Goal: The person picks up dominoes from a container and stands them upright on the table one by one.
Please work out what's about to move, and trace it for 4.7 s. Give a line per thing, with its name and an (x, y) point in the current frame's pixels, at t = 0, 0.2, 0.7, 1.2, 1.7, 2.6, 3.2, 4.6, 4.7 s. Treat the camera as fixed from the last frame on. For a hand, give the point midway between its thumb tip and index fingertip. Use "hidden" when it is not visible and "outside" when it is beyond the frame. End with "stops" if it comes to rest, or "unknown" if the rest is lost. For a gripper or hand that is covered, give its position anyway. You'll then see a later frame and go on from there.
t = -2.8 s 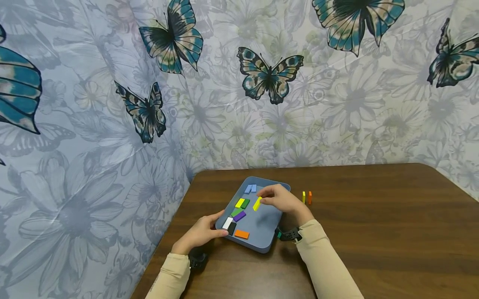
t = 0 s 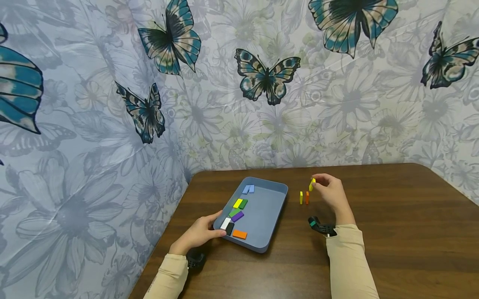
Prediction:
yellow domino: (312, 185) (314, 186) (316, 190) (315, 195) stops
right hand: (314, 180) (316, 181) (316, 186) (315, 192) (314, 194) (314, 195) (315, 184) (262, 175) (259, 176)

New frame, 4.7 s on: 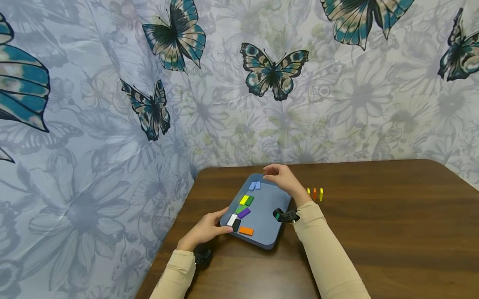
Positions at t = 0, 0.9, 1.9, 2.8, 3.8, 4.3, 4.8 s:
yellow domino: (244, 200) (244, 200) (243, 200) (243, 199) (241, 196) (242, 194) (248, 190)
right hand: (263, 174) (248, 189) (243, 200) (243, 199) (239, 198) (240, 195) (246, 190)

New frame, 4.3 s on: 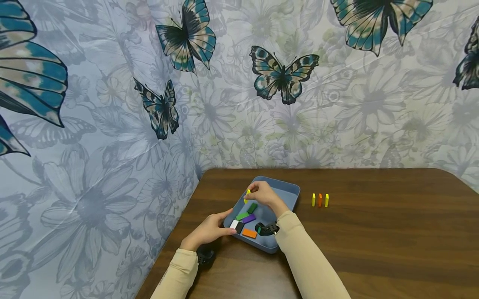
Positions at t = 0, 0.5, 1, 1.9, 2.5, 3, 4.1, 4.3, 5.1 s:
yellow domino: (247, 196) (253, 193) (262, 190) (283, 183) (308, 180) (331, 182) (335, 199) stops
right hand: (245, 197) (251, 193) (259, 188) (281, 180) (307, 176) (331, 178) (335, 196) stops

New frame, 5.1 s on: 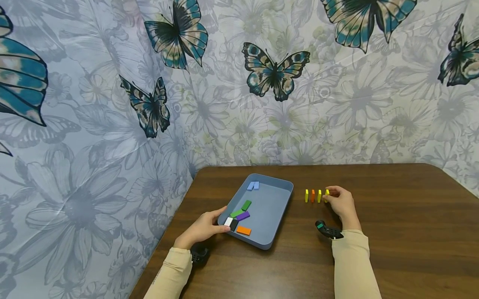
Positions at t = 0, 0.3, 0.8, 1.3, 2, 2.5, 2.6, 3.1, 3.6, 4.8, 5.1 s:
right hand: (326, 194) (326, 194) (325, 194) (332, 189) (289, 168) (258, 178) (256, 180) (253, 184) stops

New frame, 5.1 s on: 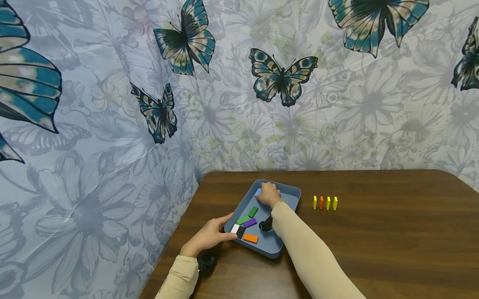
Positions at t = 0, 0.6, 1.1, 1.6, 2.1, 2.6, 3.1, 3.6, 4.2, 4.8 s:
light blue domino: (258, 192) (256, 195) (261, 187) (261, 187) (260, 184) (264, 177) (286, 176) (316, 176) (340, 185) (345, 197)
right hand: (258, 192) (256, 197) (259, 189) (261, 188) (260, 185) (262, 176) (285, 174) (313, 175) (338, 184) (343, 196)

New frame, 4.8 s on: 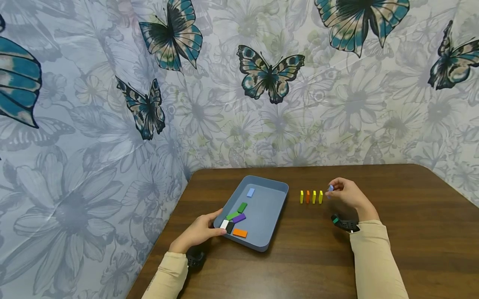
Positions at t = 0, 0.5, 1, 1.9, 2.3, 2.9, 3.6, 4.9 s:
light blue domino: (330, 191) (328, 197) stops
right hand: (329, 191) (327, 199) (327, 200) (326, 200) (327, 184) (299, 177) (255, 183) (252, 194)

